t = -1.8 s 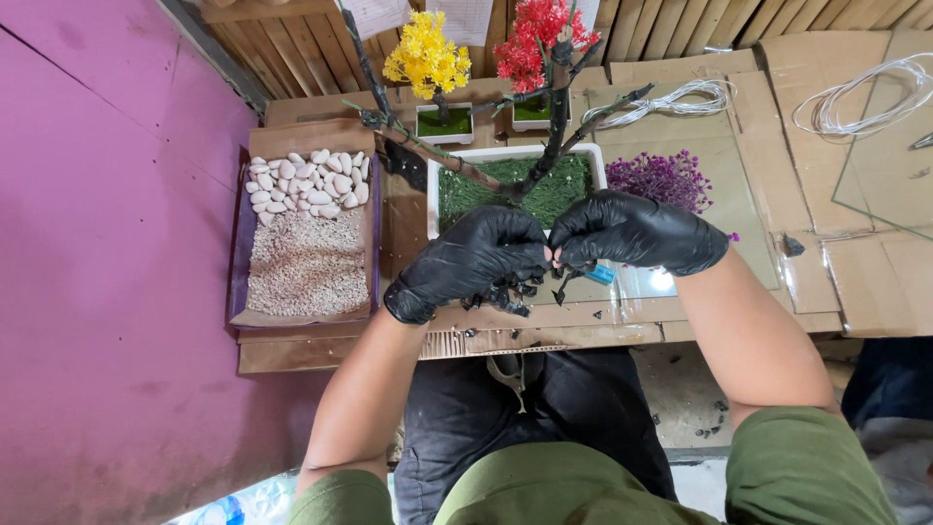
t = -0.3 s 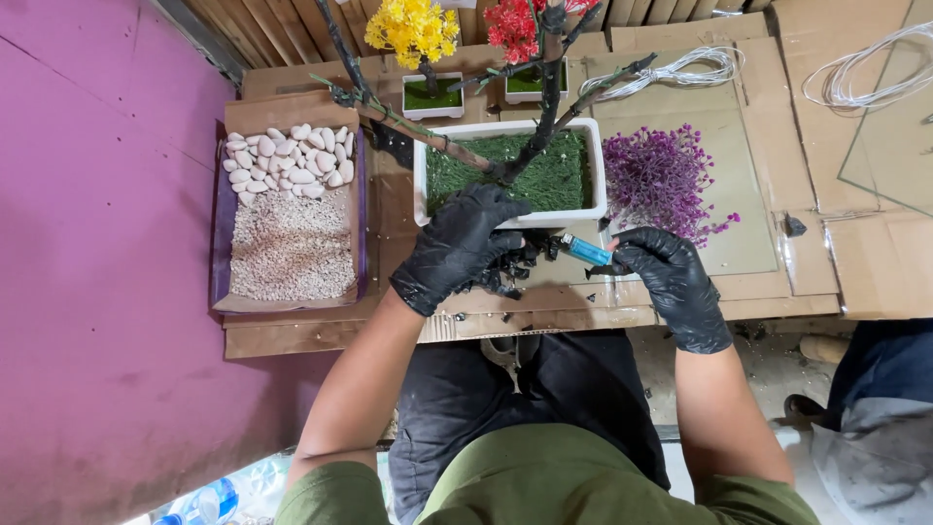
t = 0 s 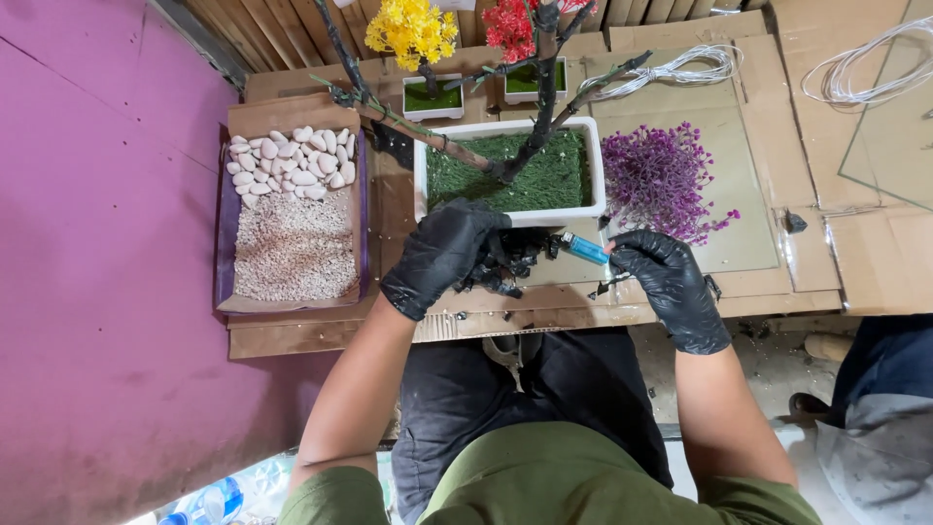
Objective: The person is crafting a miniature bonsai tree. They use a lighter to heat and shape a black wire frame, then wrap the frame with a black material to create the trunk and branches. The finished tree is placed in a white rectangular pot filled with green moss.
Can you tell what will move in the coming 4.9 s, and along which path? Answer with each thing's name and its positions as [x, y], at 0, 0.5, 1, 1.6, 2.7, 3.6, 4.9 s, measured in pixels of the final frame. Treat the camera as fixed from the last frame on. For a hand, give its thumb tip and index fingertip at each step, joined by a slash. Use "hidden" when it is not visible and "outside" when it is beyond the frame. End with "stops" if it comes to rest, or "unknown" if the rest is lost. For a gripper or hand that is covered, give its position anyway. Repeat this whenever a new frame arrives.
black plastic strip: [606, 283] [613, 290] [614, 292] [584, 282] [581, 202] [567, 209] [570, 235]
left hand: [495, 234]/[503, 231] [473, 251]/[471, 201] [460, 245]/[430, 192] [594, 312]/[574, 260] [517, 204]/[519, 200] [571, 185]/[569, 180] [533, 259]/[537, 264]
right hand: [613, 250]/[609, 245] [611, 260]/[605, 255] [614, 264]/[606, 260] [581, 263]/[579, 250] [664, 186]/[670, 180] [560, 209]/[560, 192] [610, 214]/[606, 204]

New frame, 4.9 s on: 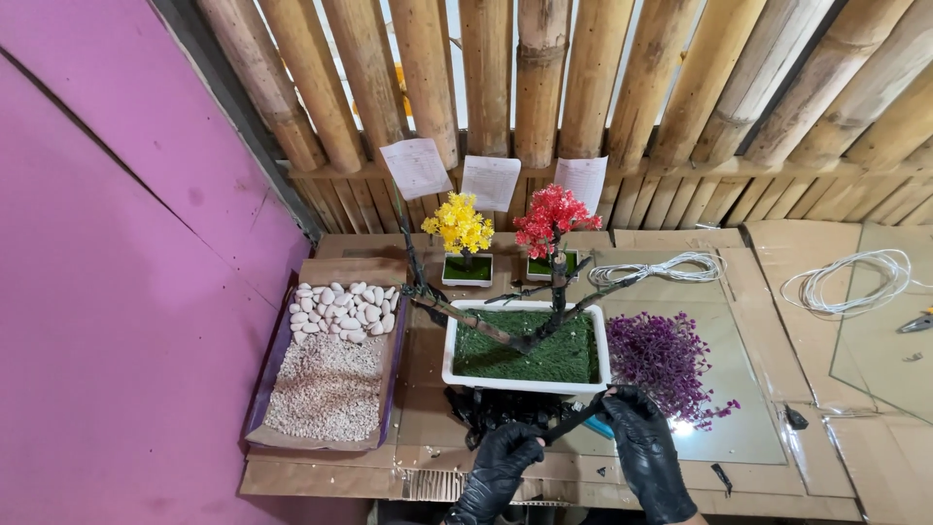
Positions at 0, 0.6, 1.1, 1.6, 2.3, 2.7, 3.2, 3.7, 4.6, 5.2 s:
black plastic strip: [574, 419] [580, 383] [552, 418] [539, 393] [546, 367] [557, 380] [540, 381] [557, 396] [578, 388] [600, 429]
left hand: [540, 439]/[543, 444] [527, 381]/[528, 378] [556, 396]/[553, 385] [524, 377]/[525, 371] [517, 372]/[524, 367] [538, 395]/[538, 390] [539, 391]/[544, 382] [488, 353]/[494, 320] [501, 272]/[511, 253] [547, 271]/[551, 254]
right hand: [610, 403]/[606, 393] [648, 382]/[646, 374] [545, 415]/[540, 387] [550, 398]/[546, 387] [609, 339]/[572, 328] [575, 368]/[570, 351] [569, 375]/[549, 352] [552, 394]/[554, 383] [582, 382]/[576, 381] [600, 419]/[599, 409]

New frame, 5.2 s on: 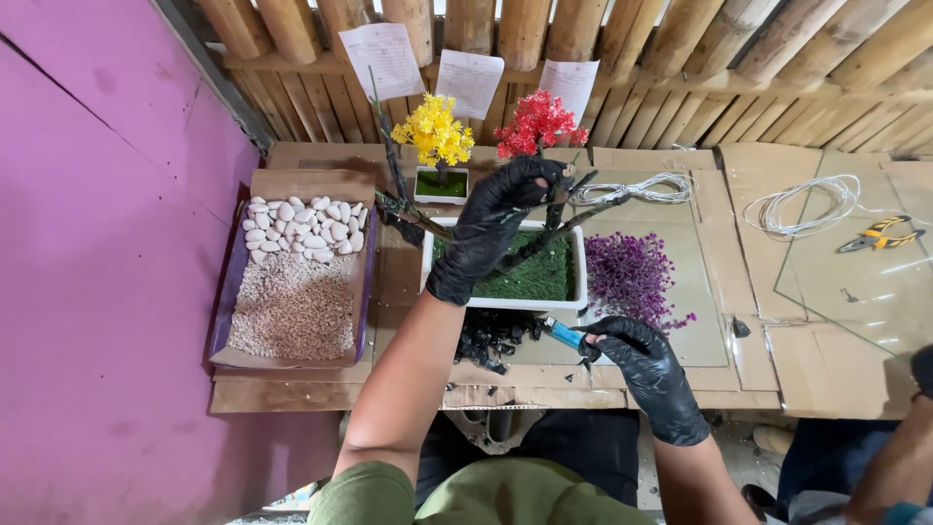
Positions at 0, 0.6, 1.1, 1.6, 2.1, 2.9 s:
black plastic strip: [588, 346] [601, 357] [610, 369] [611, 373] [616, 368] [616, 346]
right hand: [588, 337]/[587, 328] [597, 347]/[597, 336] [604, 357]/[605, 346] [604, 361]/[605, 349] [604, 354]/[604, 346] [617, 335]/[610, 323]

